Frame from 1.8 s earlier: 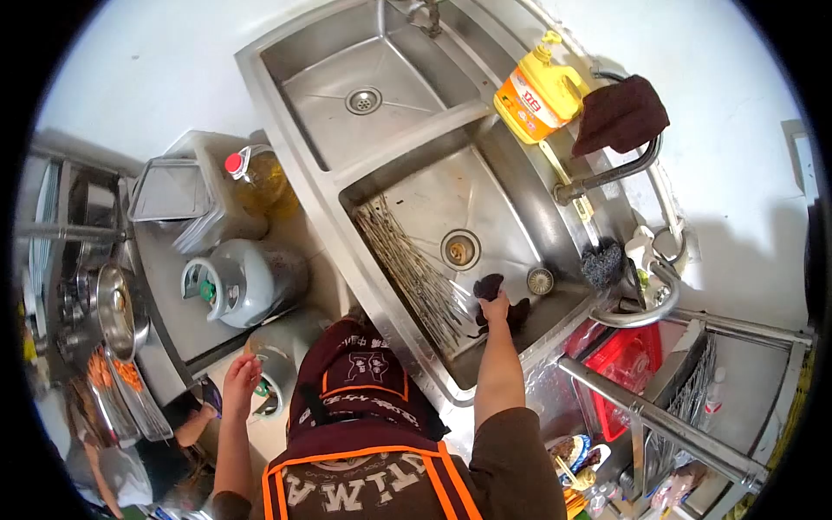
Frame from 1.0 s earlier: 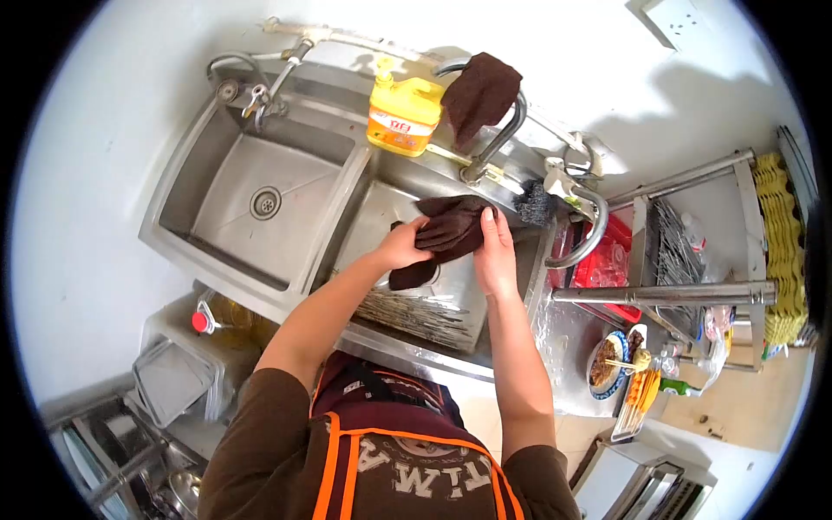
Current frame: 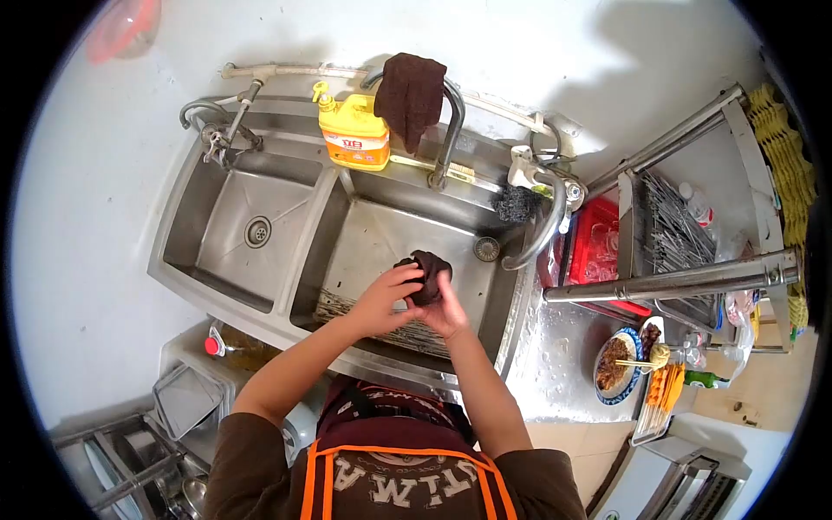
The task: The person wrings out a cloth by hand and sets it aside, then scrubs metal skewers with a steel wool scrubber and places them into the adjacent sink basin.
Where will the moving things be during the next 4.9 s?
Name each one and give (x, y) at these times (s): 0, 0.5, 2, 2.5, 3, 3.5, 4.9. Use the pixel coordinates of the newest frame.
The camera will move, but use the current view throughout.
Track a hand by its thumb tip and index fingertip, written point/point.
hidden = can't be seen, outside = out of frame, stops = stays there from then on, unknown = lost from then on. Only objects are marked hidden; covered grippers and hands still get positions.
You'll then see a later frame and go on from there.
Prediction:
dark brown cloth: (426, 277) (420, 289) (403, 300) (400, 296) (408, 285) (409, 279) (372, 191)
left hand: (414, 307)/(419, 281) (422, 269)/(426, 258) (419, 247)/(407, 268) (427, 269)/(415, 284) (416, 261)/(414, 275) (396, 240)/(402, 250) (367, 104)/(384, 102)
right hand: (447, 270)/(419, 265) (433, 278)/(407, 281) (402, 290)/(391, 300) (380, 303)/(386, 311) (402, 300)/(412, 297) (422, 286)/(428, 277) (438, 189)/(437, 195)

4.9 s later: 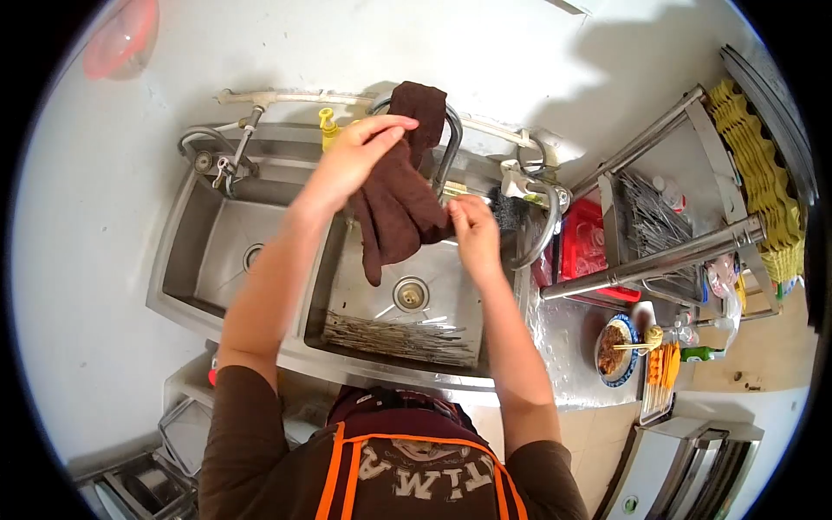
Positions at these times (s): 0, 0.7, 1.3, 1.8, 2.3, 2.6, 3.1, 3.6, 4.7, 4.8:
dark brown cloth: (397, 208) (361, 208) (379, 275) (488, 310) (570, 342) (559, 334) stops
bunch of metal skewers: hidden hidden hidden hidden hidden hidden hidden (394, 333) (431, 293) (430, 293)
left hand: (402, 131)/(412, 129) (319, 158)/(327, 154) (367, 232)/(376, 214) (495, 297)/(507, 290) (446, 321)/(450, 320) (354, 303)/(357, 300) (344, 310)/(350, 306) (362, 309)/(367, 307) (442, 311)/(449, 313) (442, 314)/(449, 316)
right hand: (455, 203)/(452, 209) (431, 195)/(430, 193) (402, 224)/(386, 228) (459, 327)/(482, 297) (576, 342)/(590, 328) (500, 336)/(504, 318) (431, 340)/(426, 324) (436, 334)/(439, 334) (471, 343)/(452, 339) (467, 341)/(450, 336)

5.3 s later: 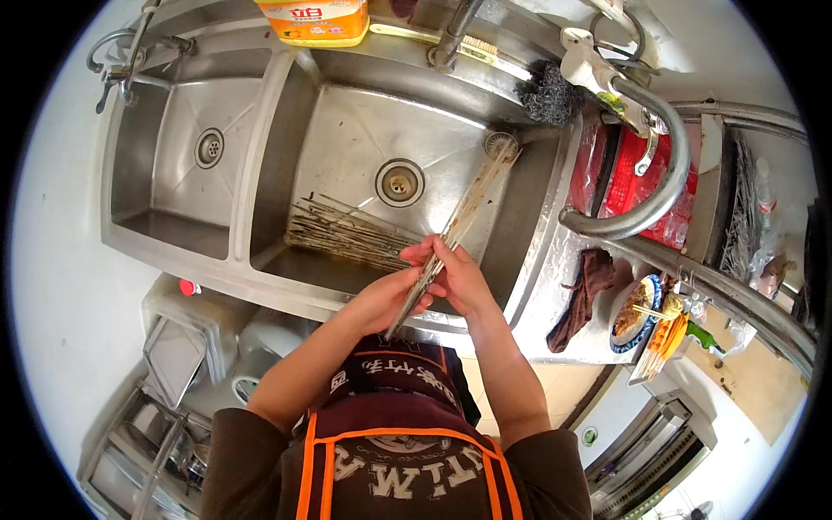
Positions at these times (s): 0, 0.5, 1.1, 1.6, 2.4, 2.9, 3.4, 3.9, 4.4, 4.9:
steel wool scrubber: (550, 94) (550, 94) (549, 96) (462, 200) (436, 229) (405, 244) (483, 186) (469, 225) (429, 225) (423, 229)
bunch of metal skewers: (454, 231) (432, 220) (416, 183) (405, 163) (415, 196) (400, 191) (398, 196) (363, 133) (375, 136) (421, 174)
left hand: (417, 267)/(436, 277) (384, 283)/(400, 290) (377, 246)/(388, 253) (375, 231)/(385, 235) (386, 259)/(388, 265) (374, 255)/(378, 265) (367, 259)/(370, 263) (347, 181)/(343, 184) (351, 187)/(354, 185) (391, 236)/(389, 241)
right hand: (436, 239)/(417, 250) (412, 238)/(389, 245) (540, 119)/(573, 102) (482, 195)/(469, 189) (428, 220)/(432, 214) (412, 234)/(394, 228) (482, 176)/(482, 173) (464, 219)/(468, 216) (433, 217)/(427, 213) (407, 227)/(412, 217)

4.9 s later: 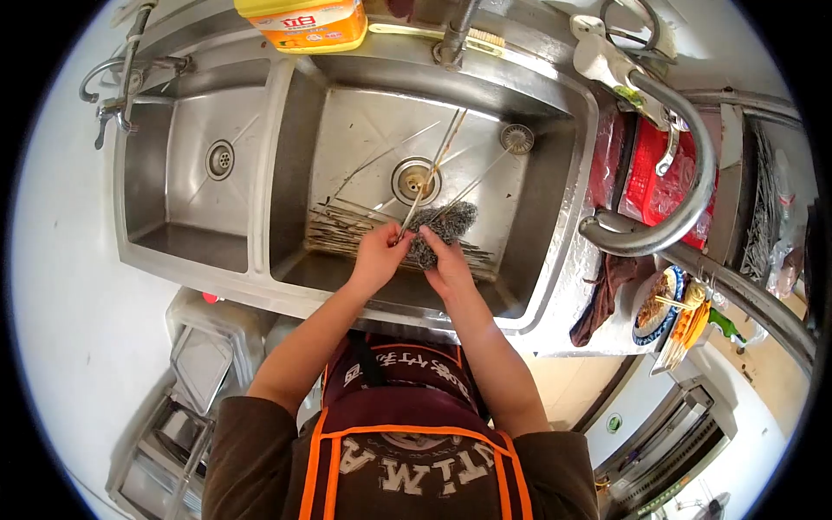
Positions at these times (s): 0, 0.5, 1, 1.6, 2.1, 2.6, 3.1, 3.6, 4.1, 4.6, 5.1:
steel wool scrubber: (441, 229) (532, 188) (499, 192) (440, 235) (466, 202) (534, 172) (466, 227) (440, 225) (501, 195) (521, 181) (487, 197)
bunch of metal skewers: (434, 174) (418, 222) (429, 208) (436, 188) (406, 188) (385, 183) (379, 137) (461, 190) (440, 204) (452, 227) (424, 224)
left hand: (409, 240)/(407, 245) (385, 259)/(380, 266) (405, 262)/(398, 269) (404, 251)/(400, 255) (377, 246)/(373, 253) (355, 233)/(349, 239) (350, 184)/(355, 186) (416, 237)/(412, 243) (393, 252)/(392, 262) (391, 275)/(386, 284) (379, 259)/(375, 267)
right hand: (424, 231)/(428, 219) (523, 176)/(517, 176) (488, 182)/(490, 183) (425, 232)/(428, 224) (465, 193)/(455, 192) (526, 159)/(529, 158) (468, 220)/(463, 217) (427, 225)/(428, 221) (502, 189)/(491, 186) (514, 172)/(515, 170) (475, 189)/(480, 189)

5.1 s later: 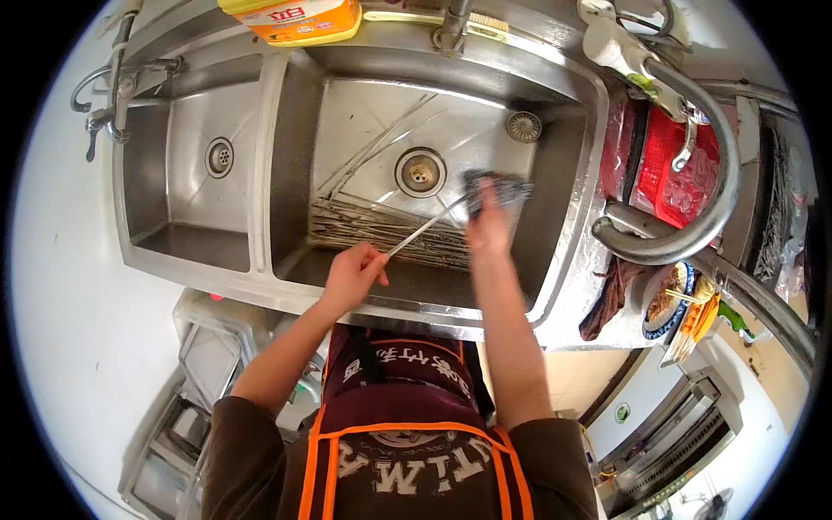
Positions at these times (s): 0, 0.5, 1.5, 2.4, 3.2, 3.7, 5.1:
steel wool scrubber: (495, 191) (505, 187) (501, 191) (501, 191) (496, 197) (454, 214) (467, 204)
bunch of metal skewers: (429, 224) (380, 124) (380, 138) stops
bunch of metal skewers: hidden hidden (439, 243) (471, 206) (461, 153) (449, 166) (418, 186)
left hand: (384, 258)/(379, 266) (347, 163)/(350, 152) (335, 166)/(340, 160) (478, 205)/(485, 206) (437, 209)/(446, 209) (429, 223)/(427, 229) (397, 247)/(394, 259)
right hand: (482, 183)/(488, 182) (488, 217)/(484, 192) (493, 270)/(497, 269) (488, 276)/(473, 266) (494, 206)/(498, 182) (447, 217)/(444, 214) (472, 203)/(465, 197)

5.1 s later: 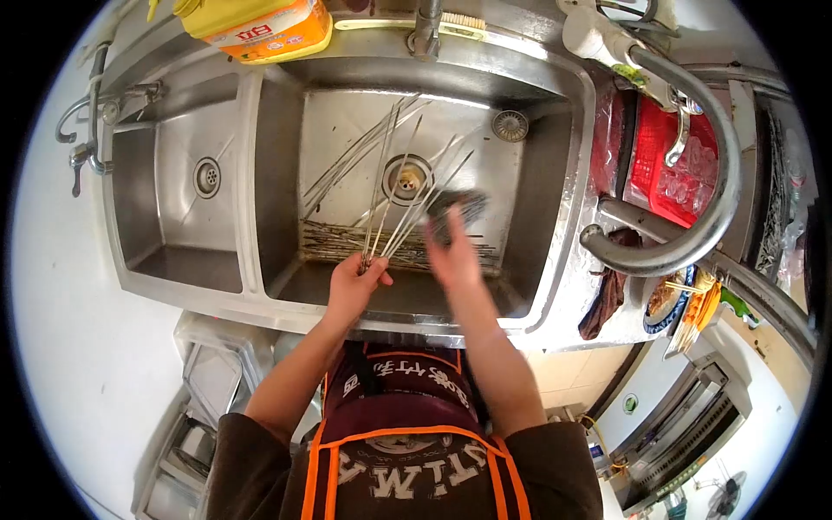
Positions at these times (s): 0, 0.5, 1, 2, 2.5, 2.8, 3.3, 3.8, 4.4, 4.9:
steel wool scrubber: (454, 212) (521, 166) (494, 172) (430, 215) (498, 162) (458, 203) (422, 227) (426, 225) (456, 204) (520, 161)
bunch of metal skewers: (402, 198) (390, 209) (406, 210) (408, 183) (432, 219) (425, 189) (433, 185) (436, 182) (418, 196) (428, 222)
left hand: (384, 261)/(383, 273) (375, 271)/(373, 283) (381, 272)/(379, 283) (382, 223)/(390, 226) (394, 269)/(398, 272) (386, 255)/(387, 259) (395, 252)/(399, 259) (397, 253)/(402, 254) (375, 260)/(383, 263) (379, 278)/(386, 280)
right hand: (459, 210)/(452, 204) (512, 160)/(505, 162) (485, 161)/(493, 167) (433, 217)/(425, 211) (489, 156)/(497, 164) (465, 202)/(451, 194) (419, 235)/(414, 226) (413, 236)/(410, 223) (443, 215)/(441, 207) (508, 153)/(507, 154)

